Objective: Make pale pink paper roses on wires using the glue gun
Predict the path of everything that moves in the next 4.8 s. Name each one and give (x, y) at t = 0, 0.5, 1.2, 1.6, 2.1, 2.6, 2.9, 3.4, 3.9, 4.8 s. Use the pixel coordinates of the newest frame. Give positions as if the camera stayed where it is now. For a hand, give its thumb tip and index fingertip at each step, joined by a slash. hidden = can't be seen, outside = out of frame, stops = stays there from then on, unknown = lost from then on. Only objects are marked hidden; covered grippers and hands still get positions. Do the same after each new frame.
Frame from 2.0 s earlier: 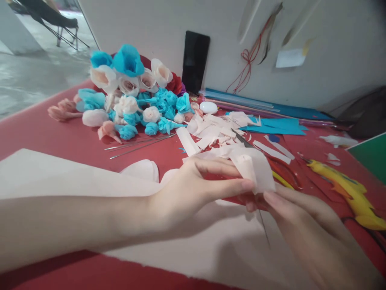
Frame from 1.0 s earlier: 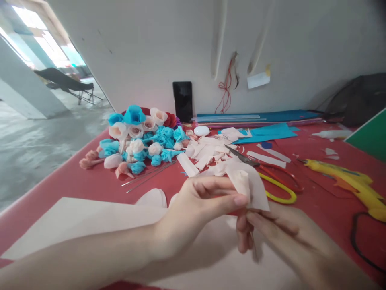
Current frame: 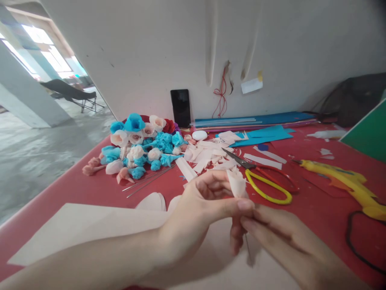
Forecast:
pale pink paper rose on a wire stem: (238, 186) (241, 190) (241, 189) (243, 194) (243, 192) (255, 219) (263, 244) (251, 231) (241, 203) (234, 192)
left hand: (255, 202)/(243, 205) (266, 213)/(243, 209) (251, 197)/(247, 215) (254, 211)/(264, 226) (253, 203)/(260, 183) (265, 233)/(278, 216) (261, 228)/(270, 220) (267, 235)/(265, 208) (265, 230)/(265, 219) (254, 205)/(253, 204)
right hand: (243, 211)/(224, 234) (241, 217)/(240, 240) (245, 212)/(246, 237) (250, 213)/(251, 235) (250, 215)/(247, 231) (254, 214)/(246, 227) (257, 206)/(242, 214) (245, 219)/(238, 214) (261, 226)/(257, 238) (252, 212)/(258, 230)

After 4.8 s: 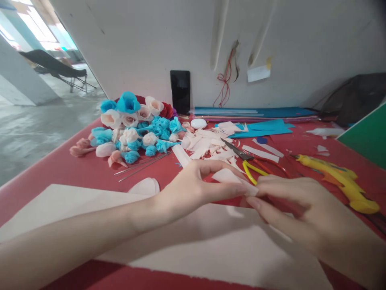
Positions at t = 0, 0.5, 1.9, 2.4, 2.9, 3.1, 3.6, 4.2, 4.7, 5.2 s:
pale pink paper rose on a wire stem: (232, 180) (231, 200) (233, 196) (229, 191) (229, 192) (232, 205) (229, 188) (232, 193) (231, 203) (230, 207)
left hand: (254, 194)/(253, 192) (249, 212)/(247, 209) (246, 204)/(246, 203) (245, 199)/(242, 198) (246, 199)/(244, 199) (242, 206)/(248, 210) (243, 193)/(247, 189) (243, 200)/(247, 196) (241, 212)/(247, 207) (243, 216)/(248, 213)
right hand: (250, 200)/(253, 218) (249, 207)/(256, 228) (249, 153)/(246, 151) unknown

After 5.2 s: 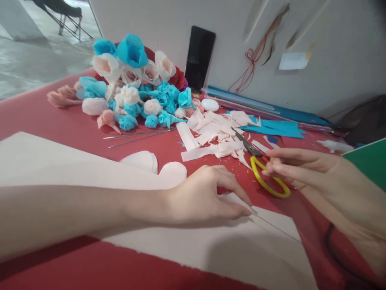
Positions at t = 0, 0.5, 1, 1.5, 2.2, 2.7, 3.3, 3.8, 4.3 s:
pale pink paper rose on a wire stem: (235, 201) (235, 201) (237, 193) (234, 187) (235, 183) (232, 174) (235, 172) (236, 179) (238, 171)
left hand: (250, 213)/(253, 210) (251, 213)/(255, 212) (249, 204)/(253, 202) (254, 197)/(249, 198) (247, 187)/(244, 192) (244, 179)/(242, 184) (250, 175)/(253, 181) (253, 181)/(253, 190) (248, 174)/(252, 180)
right hand: (270, 167)/(267, 157) (268, 156)/(274, 171) (257, 200)/(252, 190) (256, 193)/(257, 201) (284, 185)/(279, 189) (315, 152)/(330, 176) (252, 180)/(250, 172) (250, 176)/(249, 176) (291, 157)/(292, 155)

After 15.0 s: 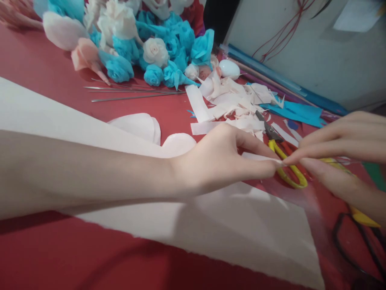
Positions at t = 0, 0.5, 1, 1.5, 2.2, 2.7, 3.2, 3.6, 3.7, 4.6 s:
pale pink paper rose on a wire stem: (259, 159) (262, 157) (260, 158) (256, 150) hidden hidden hidden hidden hidden hidden
left hand: (275, 165)/(284, 174) (276, 165)/(283, 171) (278, 167)/(283, 156) (282, 157)/(276, 143) unknown

